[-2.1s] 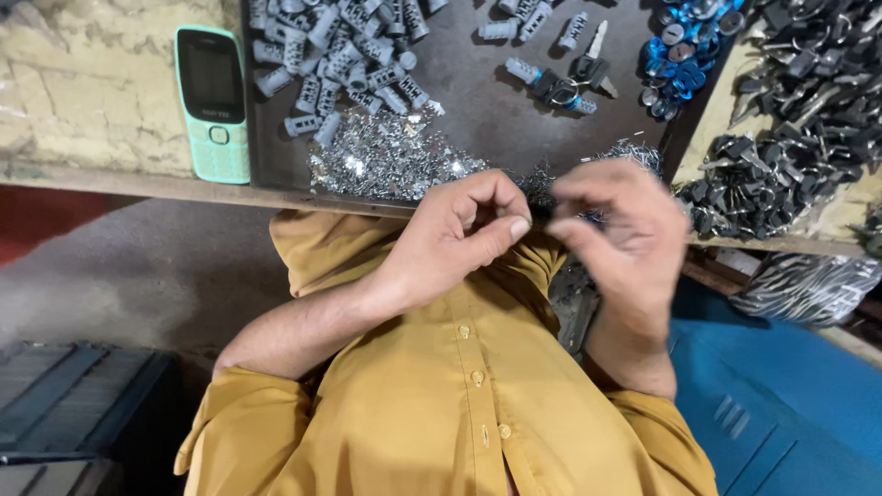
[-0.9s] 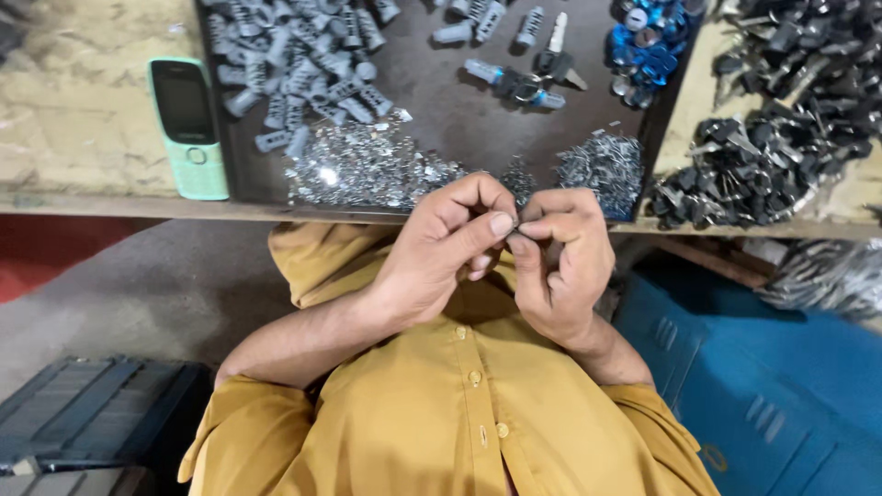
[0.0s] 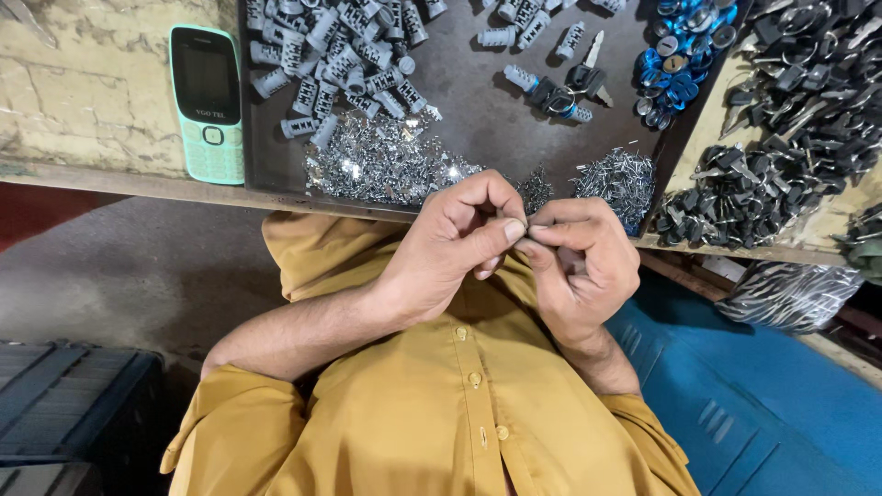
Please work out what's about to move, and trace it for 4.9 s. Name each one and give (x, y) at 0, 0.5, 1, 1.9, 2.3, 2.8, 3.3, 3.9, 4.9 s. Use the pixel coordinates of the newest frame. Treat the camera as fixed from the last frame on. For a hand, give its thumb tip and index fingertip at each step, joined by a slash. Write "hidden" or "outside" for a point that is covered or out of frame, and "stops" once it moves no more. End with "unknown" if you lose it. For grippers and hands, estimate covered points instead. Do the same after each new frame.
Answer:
grey slotted lock cylinder: hidden hidden (547, 30) (509, 223) (503, 231) (504, 228) (510, 218) (495, 197) (514, 218)
small blue lock cap: hidden hidden hidden hidden hidden hidden hidden (506, 200) (525, 219)
left hand: (519, 226)/(511, 226) (474, 204)/(468, 212) (435, 189)/(422, 194) (493, 224)/(475, 224) (492, 232)/(468, 226) (491, 228)/(469, 221) (496, 215)/(479, 216) (489, 205)/(487, 193) (513, 232)/(508, 223)
right hand: (520, 231)/(543, 231) (570, 115)/(592, 102) (520, 64)/(524, 31) (514, 222)/(521, 208) (512, 219)/(521, 212) (512, 221)/(522, 213) (515, 214)/(528, 203) (528, 206)/(542, 185) (527, 231)/(534, 206)

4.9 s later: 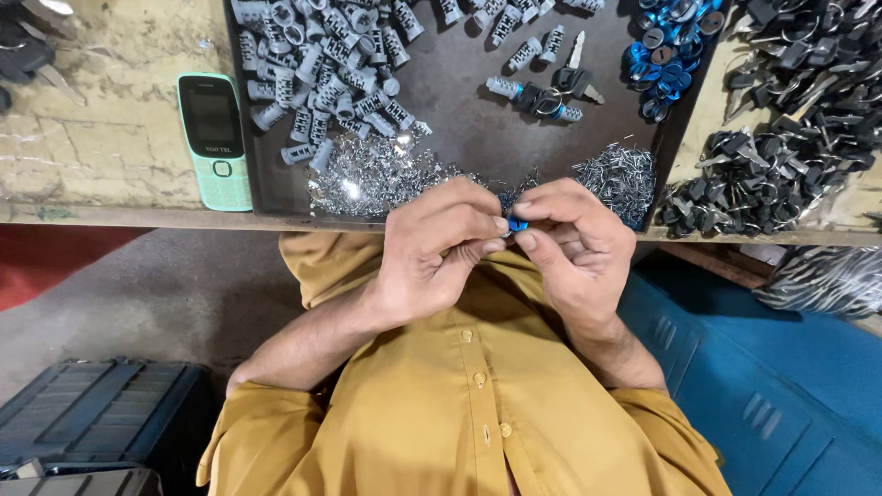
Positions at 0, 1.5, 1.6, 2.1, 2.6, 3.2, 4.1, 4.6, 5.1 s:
bunch of black-headed keys with lock cylinders: (554, 94) (516, 210) (498, 243) (510, 248) (614, 111) (551, 66) stops
grey slotted lock cylinder: (503, 226) (468, 198) (471, 201) (525, 153) (584, 102) (598, 18) stops
small blue lock cap: (517, 225) (475, 199) (479, 204) (535, 162) (599, 115) hidden hidden hidden hidden
left hand: (504, 239)/(497, 231) (468, 212)/(470, 191) (474, 209)/(480, 189) (470, 262)/(492, 227) (421, 201)/(401, 180) (395, 177)/(382, 167) (491, 269)/(493, 265) (455, 234)/(445, 238) (481, 236)/(473, 236)
right hand: (521, 236)/(524, 212) (546, 216)/(551, 188) (525, 226)/(519, 208) (515, 248)/(542, 207) (609, 111)/(632, 85) (494, 173)/(452, 164) (499, 262)/(509, 261) (504, 189)/(508, 181) (521, 221)/(521, 215)

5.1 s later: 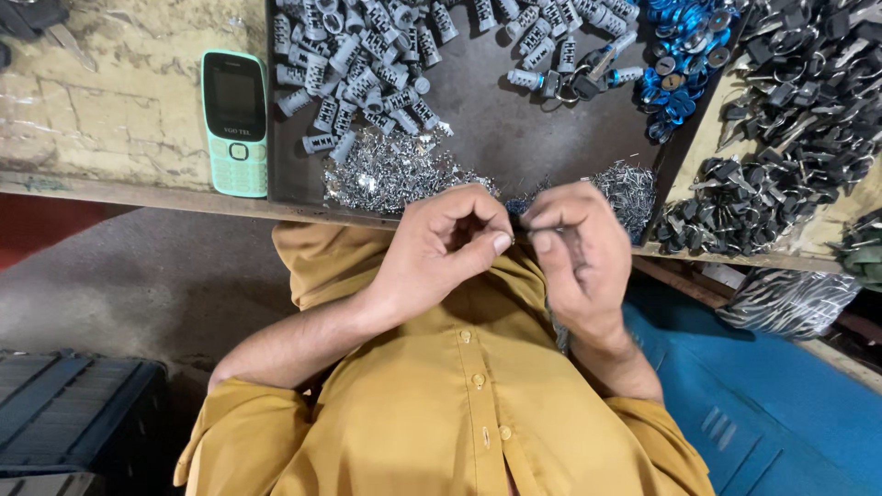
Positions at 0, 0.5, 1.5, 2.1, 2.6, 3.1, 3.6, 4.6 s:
left hand: (502, 240)/(494, 239) (522, 240)/(518, 244) (501, 230)/(493, 237) (490, 220)/(483, 223) (497, 221)/(495, 230) (508, 233)/(501, 236) (509, 231)/(503, 234) (466, 210)/(455, 215)
right hand: (543, 227)/(544, 222) (535, 237)/(550, 233) (560, 207)/(567, 201) (525, 185)/(530, 178) (509, 231)/(526, 227) (510, 240)/(533, 237) (515, 237)/(533, 231) (546, 57)/(550, 44)

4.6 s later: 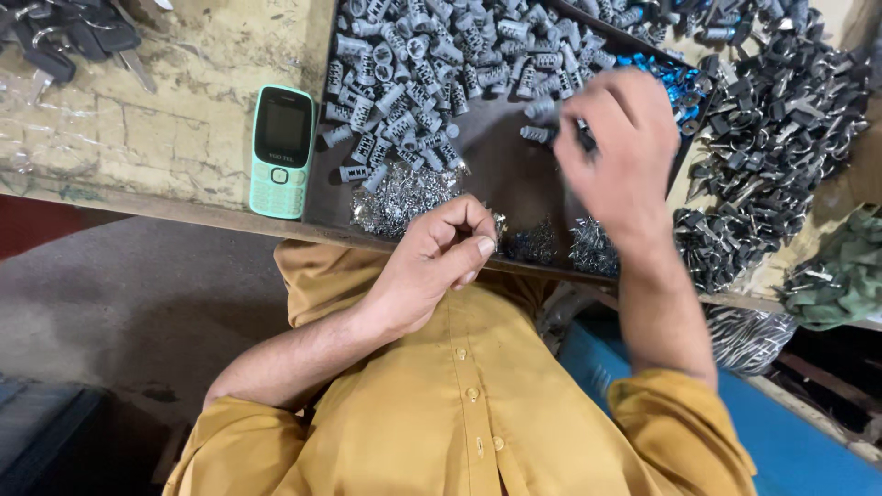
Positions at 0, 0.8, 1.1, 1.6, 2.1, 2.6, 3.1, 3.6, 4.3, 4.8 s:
grey slotted lock cylinder: hidden (569, 127) (525, 234) (537, 261) (534, 278) (526, 261) hidden hidden (540, 267) hidden
left hand: (491, 244)/(481, 248) (498, 234)/(490, 240) (507, 238)/(503, 240) (519, 263)/(508, 265) (525, 276)/(509, 273) (526, 277)/(526, 266) (505, 247)/(507, 240) (507, 249)/(511, 241) (535, 280)/(531, 273) (527, 281)/(526, 274)
right hand: (560, 123)/(566, 115) (565, 142)/(573, 119) (522, 241)/(545, 230) (527, 262)/(551, 252) (519, 266)/(548, 264) (531, 261)/(547, 258) (621, 174)/(631, 174) (669, 141)/(677, 138) (542, 267)/(540, 252) (537, 263)/(532, 239)

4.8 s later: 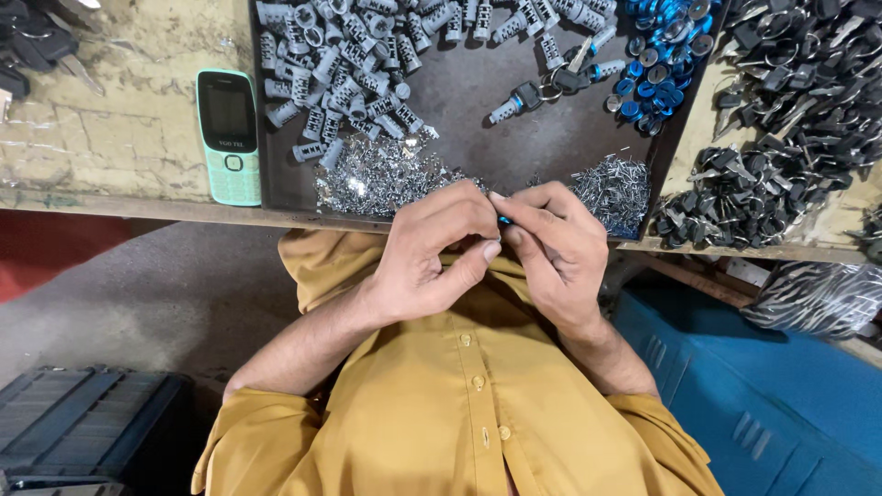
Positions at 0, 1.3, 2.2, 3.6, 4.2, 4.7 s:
bunch of black-headed keys with lock cylinders: (557, 84) (557, 84) (509, 257) (538, 262) hidden hidden
small blue lock cap: (504, 220) (479, 213) (480, 216) hidden hidden hidden
left hand: (492, 246)/(488, 237) (476, 225)/(476, 208) (478, 223)/(481, 200) (415, 188)/(401, 175) (399, 187)/(383, 179) (417, 193)/(410, 184)
right hand: (513, 224)/(499, 198) (514, 194)/(545, 127) (537, 233)/(538, 215) (533, 291)/(506, 269) (425, 186)/(414, 151) (415, 191)/(400, 157)

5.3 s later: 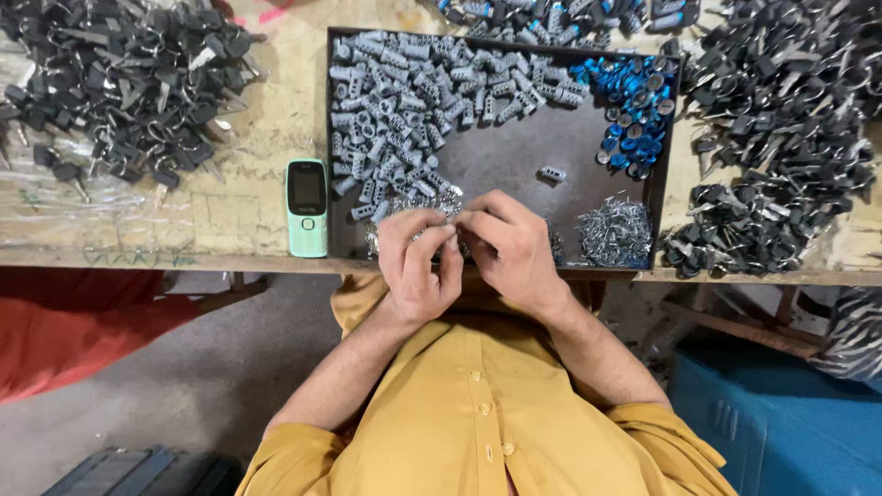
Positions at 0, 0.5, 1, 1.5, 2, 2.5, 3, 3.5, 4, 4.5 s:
grey slotted lock cylinder: (551, 174) (551, 174) (551, 174) (474, 181) (455, 174) stops
left hand: (450, 232)/(447, 227) (442, 243)/(435, 234) (479, 284)/(475, 280) (470, 267)/(468, 266) (509, 287)/(506, 283) (497, 274)/(489, 273) (492, 270)/(485, 271) (491, 269)/(483, 270) (524, 259)/(516, 257) (527, 259)/(517, 260)
right hand: (474, 231)/(459, 218) (483, 230)/(483, 219) (494, 283)/(504, 248) (540, 193)/(535, 176) (519, 287)/(528, 270) (557, 235)/(552, 214) (559, 224)/(555, 208) (560, 210)/(560, 200) (541, 254)/(544, 256) (542, 259)/(544, 255)

